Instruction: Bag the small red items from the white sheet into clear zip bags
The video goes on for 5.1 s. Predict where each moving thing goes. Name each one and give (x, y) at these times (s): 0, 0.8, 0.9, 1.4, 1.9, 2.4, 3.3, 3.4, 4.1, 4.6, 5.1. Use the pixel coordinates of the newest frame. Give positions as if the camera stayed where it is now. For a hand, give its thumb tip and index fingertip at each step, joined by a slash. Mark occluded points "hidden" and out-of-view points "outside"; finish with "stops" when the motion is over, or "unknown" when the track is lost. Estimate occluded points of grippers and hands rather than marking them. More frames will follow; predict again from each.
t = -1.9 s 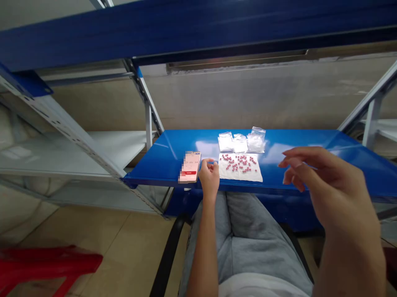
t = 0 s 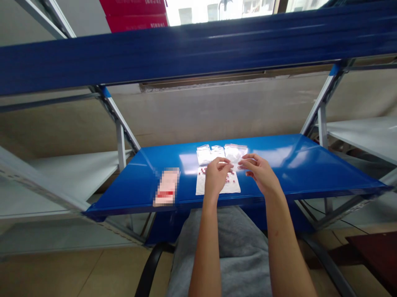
clear zip bag: (234, 158) (203, 187) (203, 187) (197, 186) (194, 189) (205, 191) (208, 190) stops
left hand: (232, 164)/(231, 163) (212, 192)/(204, 172) (213, 191)/(205, 172) (205, 190)/(199, 175) (203, 192)/(197, 181) (215, 197)/(210, 181) stops
right hand: (240, 161)/(242, 159) (204, 185)/(209, 187) (204, 185)/(209, 186) (223, 173)/(223, 176) (227, 182)/(224, 181) (225, 184)/(222, 183) (223, 182)/(219, 182) (226, 183)/(222, 182) (213, 183)/(213, 187) (228, 181)/(225, 180) (223, 179)/(220, 180)

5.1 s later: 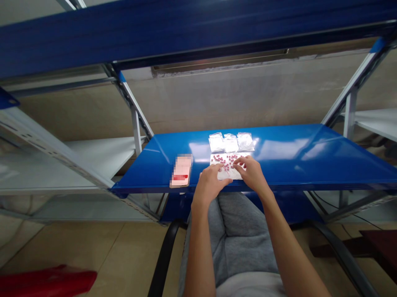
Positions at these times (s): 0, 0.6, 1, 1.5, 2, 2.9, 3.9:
right hand: (235, 165)/(233, 166) (242, 167)/(239, 167) (241, 167)/(239, 167) (231, 168)/(226, 169) (243, 168)/(241, 167) (240, 167)/(237, 167) (227, 175)/(230, 181)

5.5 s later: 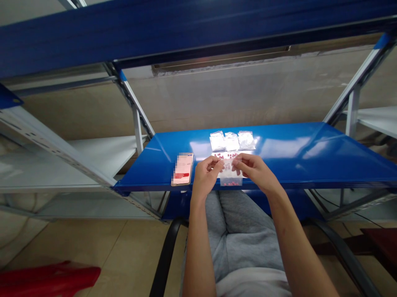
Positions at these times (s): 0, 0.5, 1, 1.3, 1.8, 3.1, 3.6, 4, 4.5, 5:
clear zip bag: (231, 173) (232, 176) (254, 173) (276, 173) (284, 168) (269, 160) (268, 161) (270, 165) stops
left hand: (224, 161)/(224, 165) (230, 163)/(230, 167) (250, 164)/(250, 167) (264, 164)/(269, 170) (274, 180)/(276, 172) (267, 169)/(268, 172) (263, 169)/(265, 169) (243, 151)/(246, 150) (243, 143)/(241, 142) (250, 148)/(248, 146)
right hand: (232, 161)/(234, 169) (231, 163)/(233, 168) (250, 162)/(251, 167) (272, 163)/(270, 164) (280, 157)/(281, 162) (272, 168)/(265, 168) (270, 167)/(264, 166) (268, 151)/(265, 149) (252, 146)/(253, 143) (251, 146)/(252, 143)

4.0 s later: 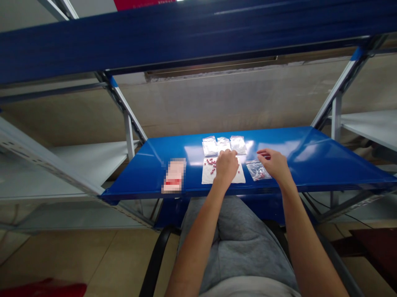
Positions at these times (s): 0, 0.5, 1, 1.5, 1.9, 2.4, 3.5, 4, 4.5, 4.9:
clear zip bag: (238, 145) (238, 145) (238, 145) (237, 142) (238, 142) (232, 155) (216, 172) (216, 177) (211, 176) (214, 174)
left hand: (234, 157)/(237, 156) (234, 148)/(233, 148) (241, 153)/(239, 151) (242, 153)/(240, 150) (234, 146)/(234, 144) (226, 153)/(225, 150) (212, 171)/(213, 165) (207, 166)/(208, 161) (212, 169)/(212, 159) (223, 174)/(220, 159)
right hand: (258, 156)/(255, 154) (244, 151)/(245, 148) (243, 151)/(244, 148) unknown

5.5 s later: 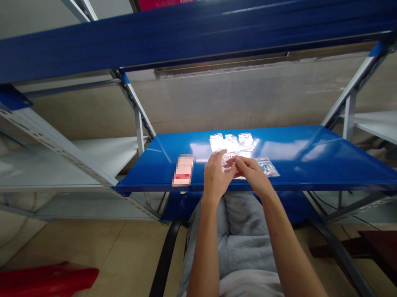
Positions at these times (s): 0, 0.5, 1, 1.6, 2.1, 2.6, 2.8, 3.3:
clear zip bag: (228, 165) (228, 165) (227, 166) (229, 170) (232, 178) (234, 183) (242, 188) (240, 186)
left hand: (234, 163)/(229, 151) (234, 165)/(228, 152) (234, 167)/(228, 152) (236, 167)/(231, 164) (235, 168)/(237, 169) (236, 167)/(231, 169) (238, 170)/(234, 174) (237, 174)/(239, 178)
right hand: (234, 156)/(228, 165) (233, 158)/(230, 167) (231, 163)/(229, 170) (233, 162)/(233, 170) (235, 161)/(235, 170) (235, 161)/(239, 174) (234, 163)/(239, 175) (233, 165)/(237, 175)

